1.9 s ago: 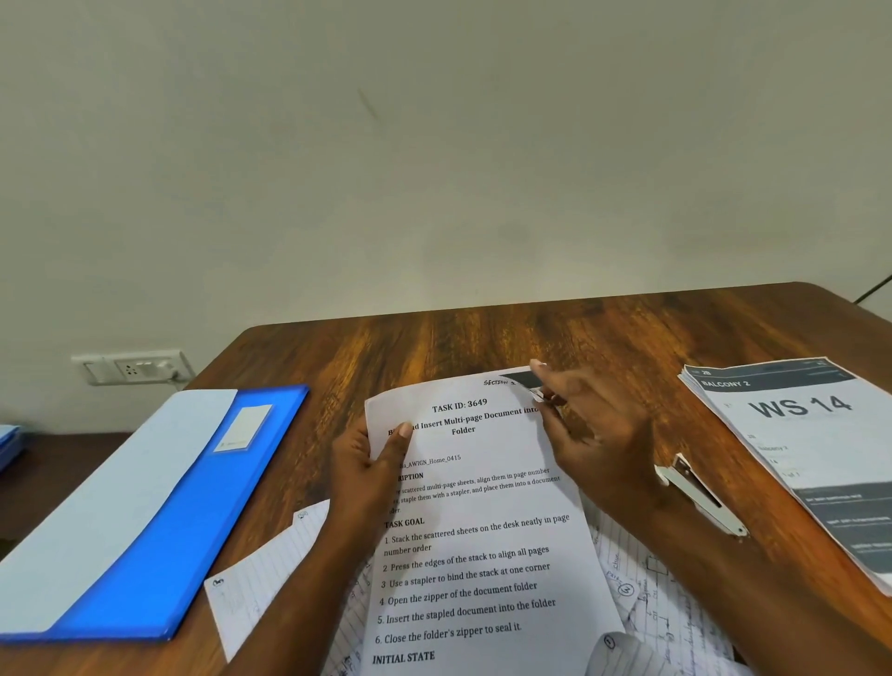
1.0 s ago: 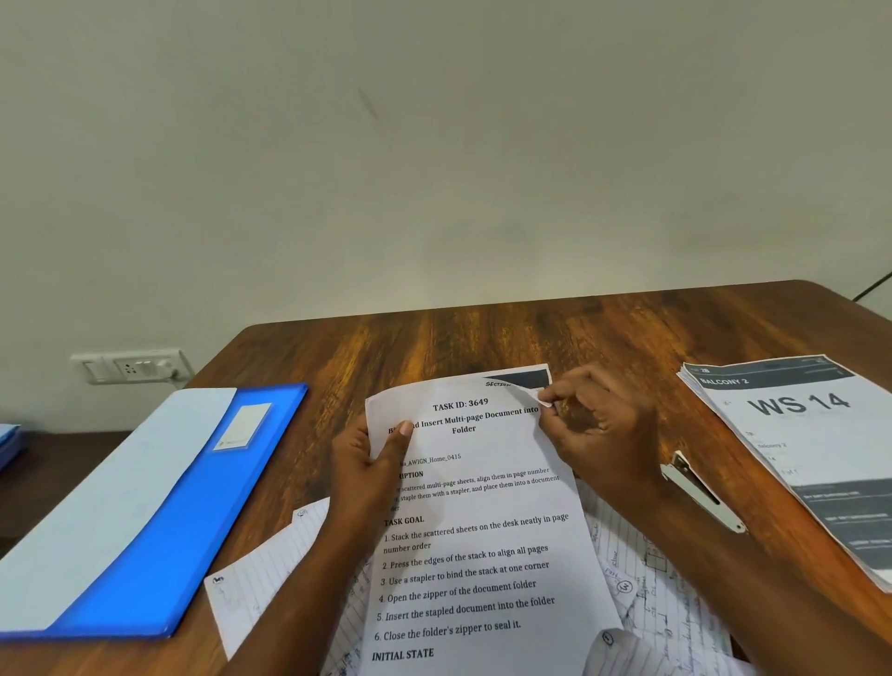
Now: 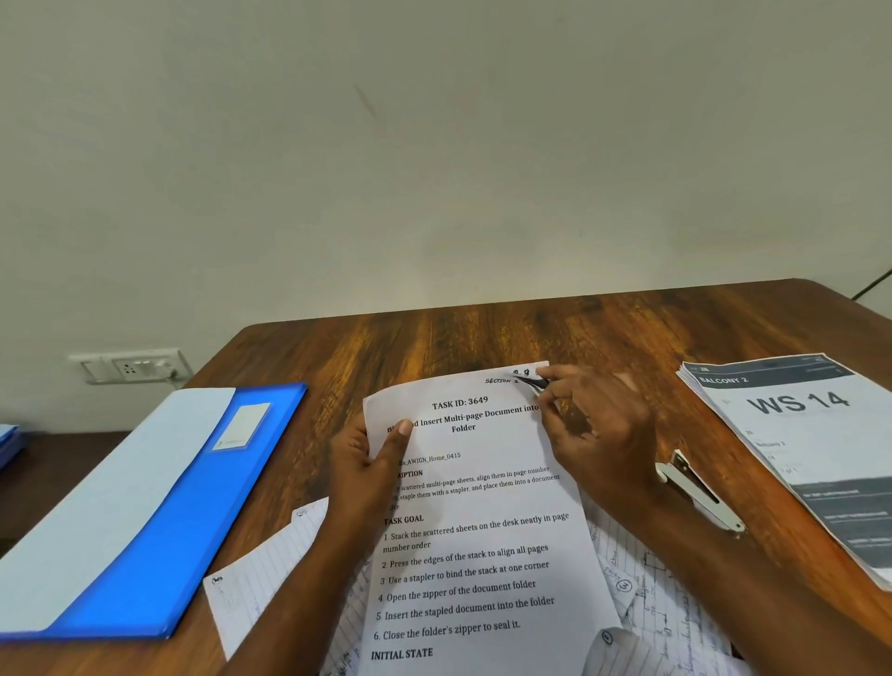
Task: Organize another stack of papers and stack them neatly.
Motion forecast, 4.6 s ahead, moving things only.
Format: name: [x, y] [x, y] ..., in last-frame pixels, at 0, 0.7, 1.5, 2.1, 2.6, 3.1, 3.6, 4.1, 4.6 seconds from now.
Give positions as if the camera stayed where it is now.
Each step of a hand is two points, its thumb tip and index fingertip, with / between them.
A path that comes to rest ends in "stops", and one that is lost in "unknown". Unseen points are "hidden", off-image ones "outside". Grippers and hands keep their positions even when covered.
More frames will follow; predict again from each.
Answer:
stack of printed task sheets: [484, 527] [483, 527] [484, 527] [484, 529] [483, 529] [487, 533] [502, 537] stops
left hand: [408, 423]/[409, 412] [408, 423]/[409, 414] [405, 424]/[406, 413] [408, 425]/[410, 414] [406, 425]/[408, 415] [415, 426]/[419, 421] [429, 433]/[434, 424] [413, 416]/[412, 404] [432, 433]/[415, 405]
right hand: [549, 394]/[552, 394] [542, 394]/[548, 386] [522, 401]/[534, 370] [538, 393]/[547, 374] [534, 401]/[543, 391] [567, 374]/[574, 354] [544, 389]/[542, 388] stops

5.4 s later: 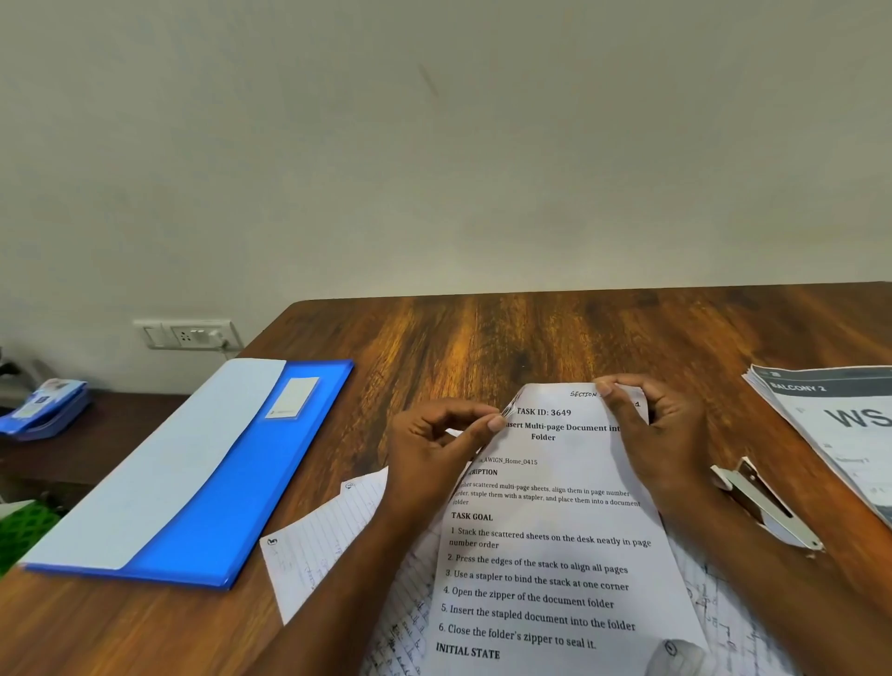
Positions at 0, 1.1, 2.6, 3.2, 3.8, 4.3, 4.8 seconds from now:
stack of printed task sheets: [555, 534] [555, 536] [553, 537] [552, 536] [551, 535] [546, 511] [535, 402]
left hand: [497, 419]/[495, 410] [495, 415]/[493, 403] [501, 422]/[478, 413] [479, 410]/[470, 384] [490, 415]/[476, 416] [496, 413]/[453, 373] [470, 376]/[469, 368]
right hand: [603, 386]/[602, 384] [603, 386]/[604, 386] [603, 386]/[602, 386] [605, 387]/[603, 387] [603, 385]/[603, 384] [621, 371]/[621, 366] [592, 353]/[593, 341]

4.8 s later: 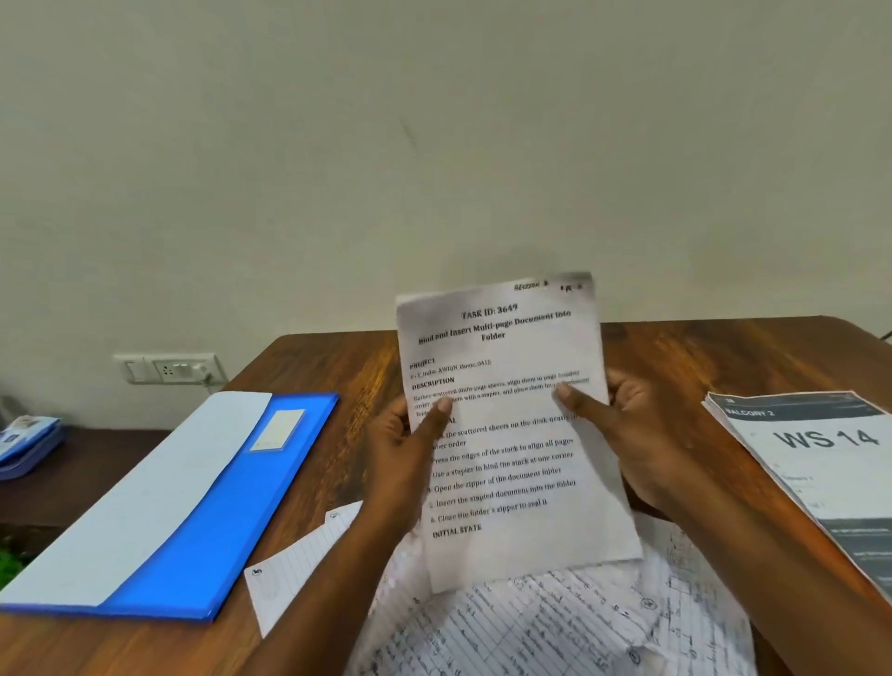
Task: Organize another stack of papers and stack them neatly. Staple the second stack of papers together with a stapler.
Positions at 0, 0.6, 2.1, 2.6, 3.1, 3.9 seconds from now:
stack of printed task sheets: [509, 429] [505, 363] [523, 414] [510, 405] [490, 411] [435, 362]
handwritten lined sheet: [509, 630] [509, 630] [509, 630] [509, 630] [474, 637] [579, 624]
left hand: [448, 406]/[447, 399] [467, 400]/[463, 395] [448, 438]/[424, 407] [440, 458]/[425, 427] [434, 453]/[421, 429] [395, 427]/[370, 408]
right hand: [557, 384]/[560, 372] [544, 392]/[552, 376] [597, 429]/[622, 395] [574, 453]/[590, 417] outside/[534, 599] [550, 492]/[547, 439]

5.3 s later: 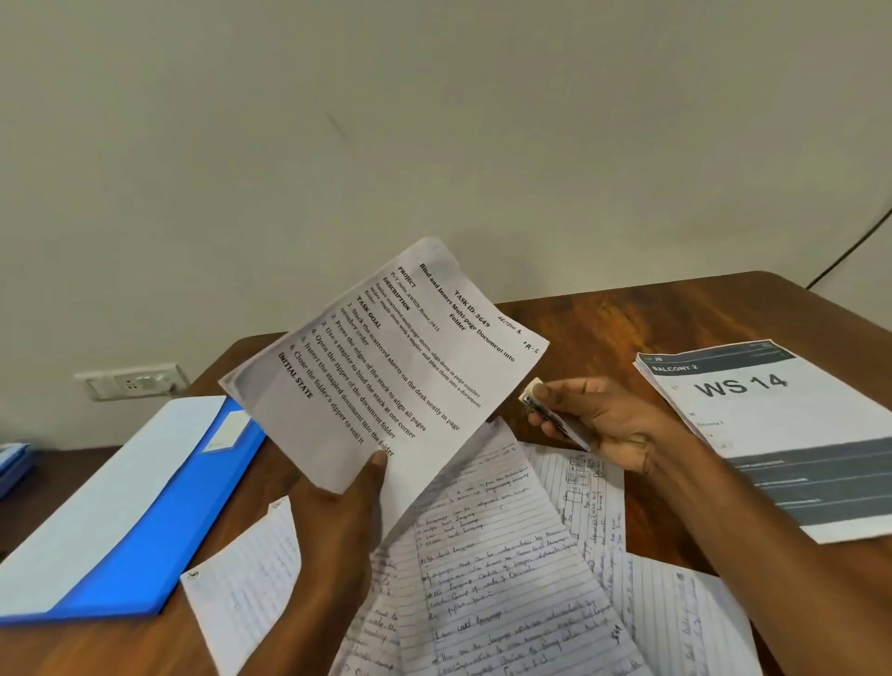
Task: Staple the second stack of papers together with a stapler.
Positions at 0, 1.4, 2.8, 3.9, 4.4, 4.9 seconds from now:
stack of printed task sheets: [390, 379] [389, 404] [401, 400] [412, 396] [418, 416] [448, 433]
small white stapler: [557, 415] [566, 399] [568, 397] [557, 425] [567, 423] [565, 424]
left hand: [381, 446]/[335, 423] [382, 466]/[341, 447] [391, 465]/[352, 441] [399, 462]/[362, 441] [398, 475]/[370, 452] [444, 455]/[346, 393]
right hand: [538, 399]/[525, 402] [539, 407]/[545, 388] [543, 402]/[549, 390] [537, 396]/[526, 418] [550, 396]/[538, 404] [543, 398]/[537, 407]

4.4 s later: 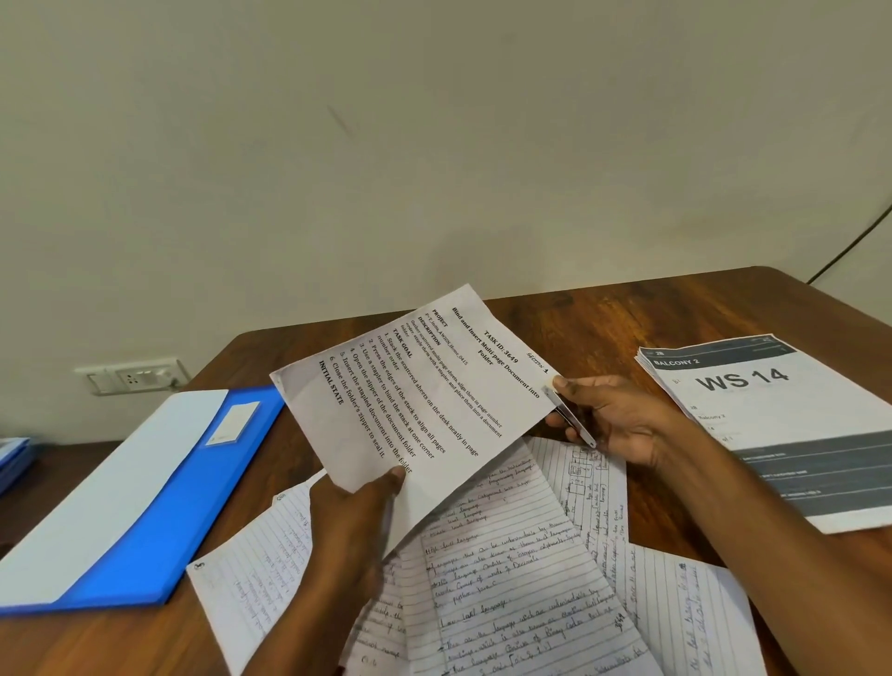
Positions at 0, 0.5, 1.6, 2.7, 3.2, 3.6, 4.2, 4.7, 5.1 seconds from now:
stack of printed task sheets: [421, 408] [452, 426] [430, 442] [430, 441] [425, 444] [442, 425] [493, 378] [533, 321] [540, 360]
small white stapler: [570, 415] [569, 417] [570, 425] [570, 431] [606, 455] [605, 453] stops
left hand: [402, 467]/[374, 444] [448, 447]/[350, 386] [525, 440]/[525, 413] [523, 437]/[522, 419] [521, 436]/[519, 410] [555, 434]/[536, 408] [443, 355]/[439, 348] [460, 314]/[462, 313] [477, 386]/[477, 384]
right hand: [553, 389]/[540, 397] [546, 391]/[539, 400] [543, 396]/[537, 412] [540, 403]/[549, 416] [556, 414]/[598, 415] [542, 390]/[544, 384] [604, 299]/[609, 277] [607, 311]/[600, 306] [611, 358]/[599, 354]

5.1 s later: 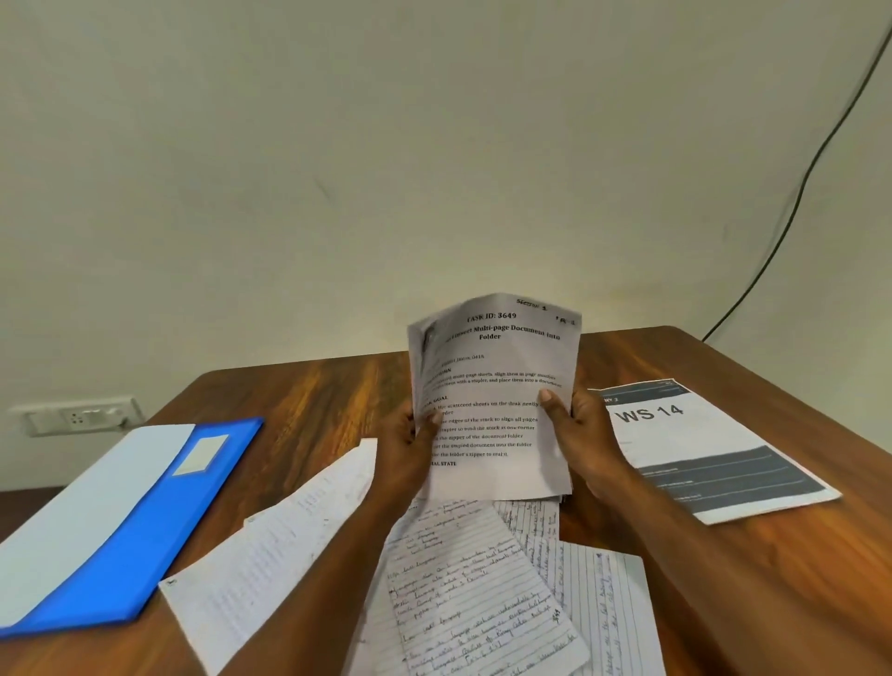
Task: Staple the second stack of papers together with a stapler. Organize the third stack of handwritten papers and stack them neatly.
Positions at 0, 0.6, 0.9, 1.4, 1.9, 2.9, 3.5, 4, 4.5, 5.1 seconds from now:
stack of printed task sheets: [492, 401] [610, 393] [685, 454] [674, 459] [690, 445] stops
handwritten lined sheet: [474, 592] [474, 592] [474, 592] [474, 592] [469, 616] [422, 521] [421, 520] [413, 536] [364, 566] [362, 547]
handwritten lined sheet: [534, 530] [534, 530] [534, 530] [534, 530] [534, 530] [534, 530] [534, 530] [534, 530] [481, 526] [498, 500]
handwritten lined sheet: hidden hidden hidden hidden [454, 476] [393, 410] stops
left hand: [438, 412]/[438, 412] [567, 401]/[571, 391] [645, 460]/[628, 446] [635, 451]/[616, 435] [472, 488]/[441, 450] [399, 446]/[362, 421] [354, 431]/[353, 410] [381, 433]/[370, 408] [375, 454]/[382, 455] [369, 449]/[374, 449]
right hand: [543, 389]/[534, 386] [695, 390]/[693, 395] [775, 443]/[778, 450] [761, 448]/[782, 427] [474, 520]/[474, 471] [433, 439]/[445, 414] [446, 436]/[443, 416] [417, 453]/[420, 437] [453, 516]/[452, 471] [485, 453]/[480, 450]

